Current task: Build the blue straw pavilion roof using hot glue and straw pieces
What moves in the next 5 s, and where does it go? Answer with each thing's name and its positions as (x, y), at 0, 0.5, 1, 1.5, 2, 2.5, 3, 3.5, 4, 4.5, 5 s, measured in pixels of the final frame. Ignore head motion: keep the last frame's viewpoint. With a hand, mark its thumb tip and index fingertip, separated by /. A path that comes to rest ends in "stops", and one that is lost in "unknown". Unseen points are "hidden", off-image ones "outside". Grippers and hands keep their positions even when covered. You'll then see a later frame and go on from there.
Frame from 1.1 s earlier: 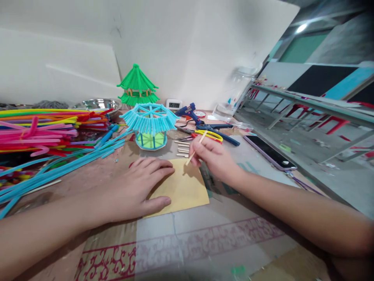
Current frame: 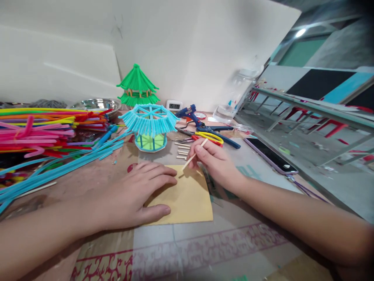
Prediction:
thin wooden stick: (195, 155) (182, 165) (186, 168) (188, 159) (189, 159) (181, 166) (182, 166) (181, 167) stops
left hand: (169, 209)/(177, 185) (169, 210)/(172, 183) (168, 210)/(171, 184) (169, 208)/(171, 184) (170, 207)/(171, 184) (167, 184)/(167, 184) (166, 184)/(169, 183) (166, 185)/(167, 185) (167, 188)/(168, 188) (167, 186)/(167, 184) (165, 182)/(167, 185)
right hand: (194, 147)/(192, 156) (177, 165)/(178, 173) (181, 166)/(181, 174) (182, 162)/(184, 170) (188, 151)/(187, 161) (182, 163)/(182, 163) (182, 164)/(183, 163) (181, 165)/(181, 165) (179, 167)/(181, 168) stops

